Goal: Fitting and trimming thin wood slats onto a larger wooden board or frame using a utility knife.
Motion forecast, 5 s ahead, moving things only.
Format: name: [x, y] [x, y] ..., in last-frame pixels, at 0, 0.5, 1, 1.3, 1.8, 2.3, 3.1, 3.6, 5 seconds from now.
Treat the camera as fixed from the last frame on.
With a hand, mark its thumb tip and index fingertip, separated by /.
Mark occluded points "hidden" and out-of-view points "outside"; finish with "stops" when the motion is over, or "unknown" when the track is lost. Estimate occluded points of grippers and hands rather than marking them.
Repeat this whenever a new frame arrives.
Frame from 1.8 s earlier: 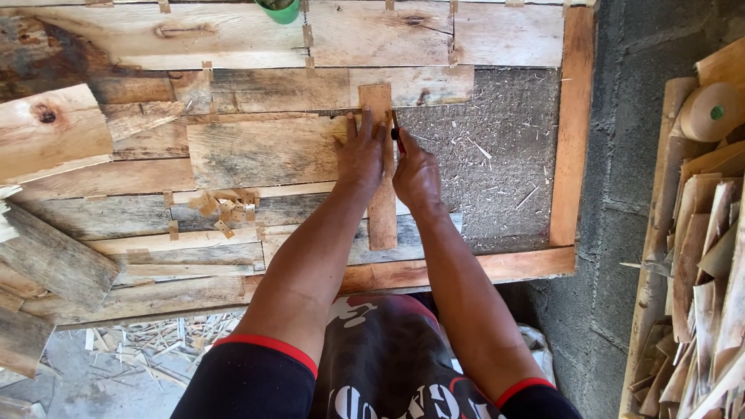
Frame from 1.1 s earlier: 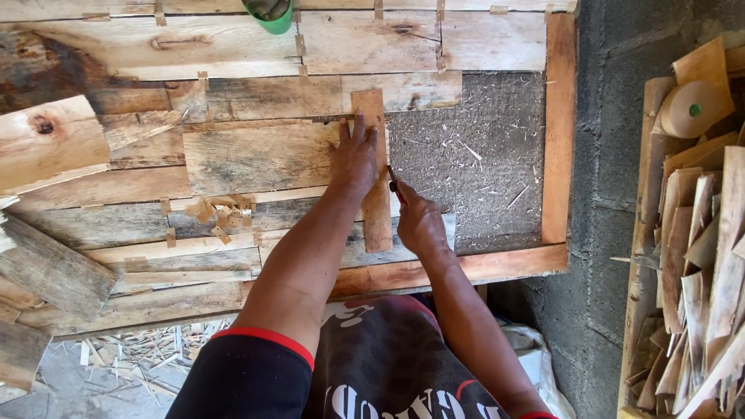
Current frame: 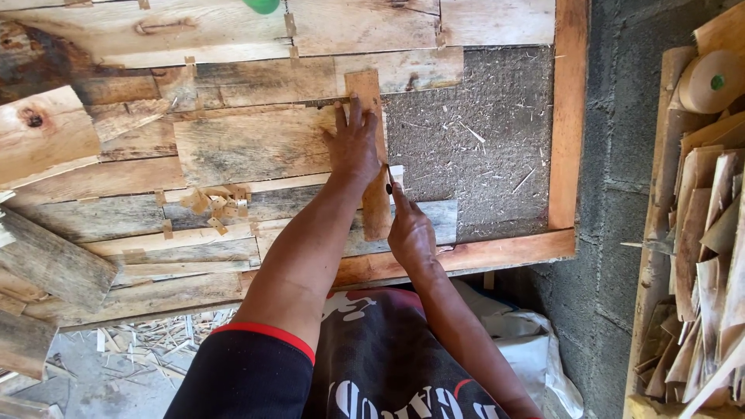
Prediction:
red utility knife: [392, 191] [392, 174] [394, 191] [393, 156] [391, 176] [397, 155] [388, 157] [394, 194] [393, 178]
left hand: [370, 162]/[369, 110] [383, 165]/[370, 110] [374, 167]/[369, 107] [374, 166]/[368, 110] [385, 163]/[370, 109] [375, 165]/[371, 109] [379, 146]/[368, 109] [379, 171]/[370, 112] [375, 162]/[369, 106]
right hand: [406, 218]/[400, 186] [401, 188]/[398, 165] [408, 208]/[402, 182] [405, 170]/[400, 148] [403, 189]/[395, 163] [407, 168]/[398, 149] [400, 169]/[395, 148] [406, 211]/[403, 186] [403, 191]/[399, 171]

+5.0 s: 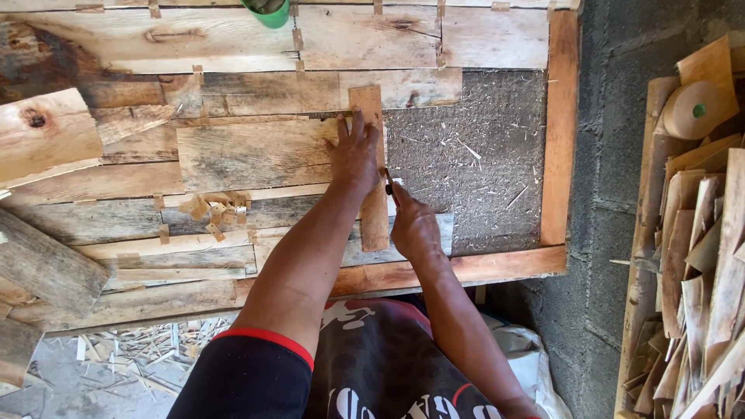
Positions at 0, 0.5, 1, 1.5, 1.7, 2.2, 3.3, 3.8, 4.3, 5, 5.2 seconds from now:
red utility knife: [392, 193] [397, 200] [404, 185] [483, 199] [509, 197] [510, 217] stops
narrow orange-brown wooden straightedge: [371, 169] [371, 167] [372, 163] [462, 159] [490, 159] [494, 165] [500, 232] stops
wide pale veneer slat with gray stain: [281, 154] [281, 154] [281, 154] [281, 154] [289, 160] [301, 165] [261, 265] [263, 287] [259, 286] [262, 296] [260, 299]
left hand: [375, 177]/[370, 124] [382, 178]/[372, 120] [380, 166]/[361, 115] [219, 165]/[178, 151] [219, 172]/[178, 153] [206, 163]/[199, 156] [135, 266]/[132, 259] [146, 263]/[140, 256] [141, 272]/[134, 267] [151, 279]/[140, 274] [143, 288]/[148, 287]
right hand: [403, 206]/[398, 186] [402, 214]/[399, 189] [358, 223]/[394, 182] [440, 219]/[478, 188] [465, 212]/[504, 189] [448, 209]/[467, 195] [393, 208]/[390, 213] [383, 255]/[379, 246] [392, 230]/[390, 233] [389, 244]/[387, 241] [392, 237]/[391, 240]

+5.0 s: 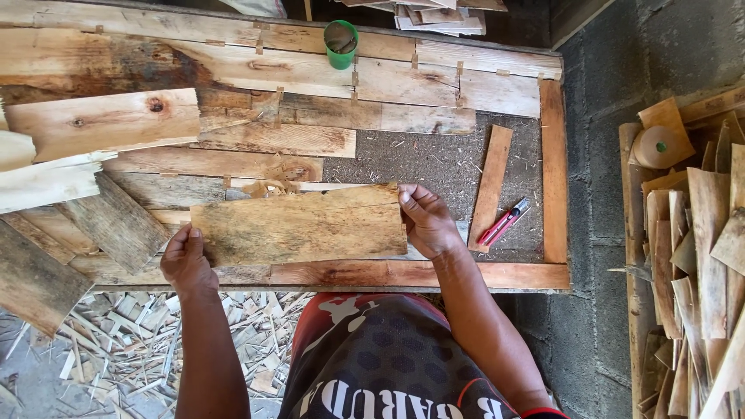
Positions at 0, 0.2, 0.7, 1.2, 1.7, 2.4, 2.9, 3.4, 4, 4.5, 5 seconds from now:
wide pale veneer slat with gray stain: [298, 225] [297, 225] [319, 227] [302, 226] [303, 225] [307, 221] [308, 218] [310, 224] [321, 235] [320, 237] [309, 226]
left hand: [197, 230]/[189, 225] [192, 231]/[195, 233] [218, 253]/[221, 255] [191, 244]/[192, 243] [193, 241]/[196, 242] [207, 246]/[210, 249] [194, 238]/[195, 237] [197, 236]/[198, 236] [210, 239]/[212, 241] [210, 239]/[210, 241] [196, 238]/[198, 238]
right hand: [404, 193]/[403, 192] [406, 192]/[405, 194] [438, 169]/[436, 172] [423, 174]/[415, 181] [416, 180]/[407, 183] [422, 170]/[426, 179] [446, 172]/[447, 184] [423, 178]/[415, 178] [418, 202]/[414, 183] [444, 176]/[419, 186] [435, 178]/[425, 190]

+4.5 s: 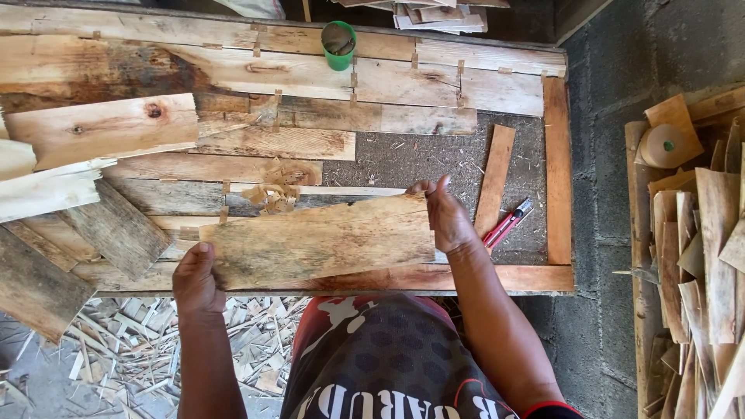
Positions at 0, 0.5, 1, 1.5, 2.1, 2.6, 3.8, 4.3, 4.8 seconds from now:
wide pale veneer slat with gray stain: [318, 241] [306, 230] [307, 226] [316, 228] [309, 219] [329, 222] [306, 213] [330, 209] [236, 174]
left hand: [208, 244]/[208, 246] [194, 244]/[197, 243] [194, 239]/[197, 240] [208, 242]/[210, 241] [200, 237]/[199, 237] [220, 237]/[226, 240] [196, 228]/[196, 229] [220, 223]/[220, 222] [129, 233]/[140, 232]
right hand: [441, 178]/[416, 189] [432, 181]/[423, 193] [416, 190]/[408, 206] [423, 192]/[398, 192] [422, 194]/[412, 200] [417, 224]/[399, 207] [416, 210]/[412, 210] [398, 210]/[393, 204] [322, 251]/[312, 258]

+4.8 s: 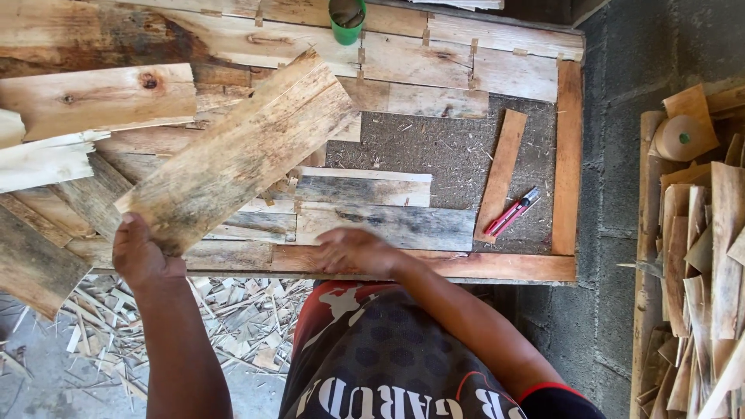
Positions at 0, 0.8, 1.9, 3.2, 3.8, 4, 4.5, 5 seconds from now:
red utility knife: [511, 213] [511, 213] [511, 213] [500, 192] [500, 190] [504, 191] [678, 230] outside
narrow orange-brown wooden straightedge: [501, 176] [501, 176] [501, 176] [487, 168] [486, 169] [488, 173] [660, 184] [738, 255]
wide pale veneer slat with gray stain: [239, 154] [189, 170] [192, 155] [295, 141] [346, 155] [360, 158] [415, 163] [454, 167]
left hand: [127, 214]/[139, 213] [90, 257]/[98, 249] [84, 231]/[95, 222] [198, 185]/[198, 183] [264, 180]/[259, 178] [275, 177]/[274, 178] [332, 151]/[333, 154] [386, 144]/[386, 147]
right hand: [328, 239]/[317, 245] [404, 195]/[406, 196] [325, 202]/[330, 203] [477, 202]/[506, 204] [473, 205]/[501, 207] [479, 206]/[507, 209] [642, 252]/[666, 255] [713, 311]/outside

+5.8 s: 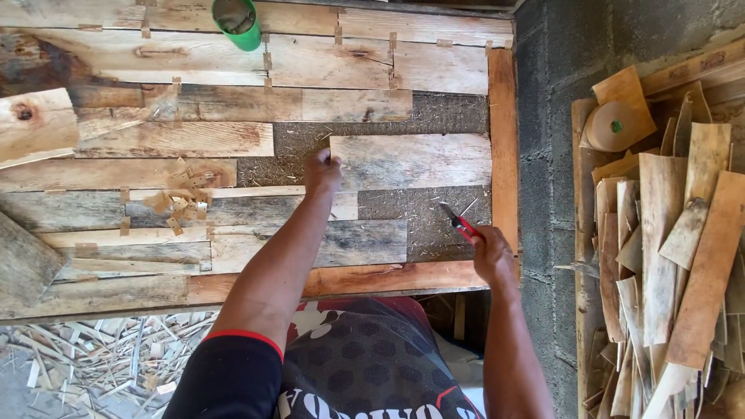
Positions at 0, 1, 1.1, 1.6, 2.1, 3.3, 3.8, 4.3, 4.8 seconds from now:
wide pale veneer slat with gray stain: [410, 162] [411, 151] [410, 150] [409, 148] stops
left hand: [337, 159]/[331, 151] [333, 158]/[326, 148] [333, 155]/[327, 147] [331, 150]/[327, 142] stops
right hand: [477, 235]/[472, 235] [475, 179]/[490, 143] [474, 179]/[490, 143] [474, 175]/[491, 138] [474, 172]/[494, 138] [478, 170]/[492, 139] [501, 155]/[499, 125] [492, 158]/[488, 121] [494, 156]/[486, 121]

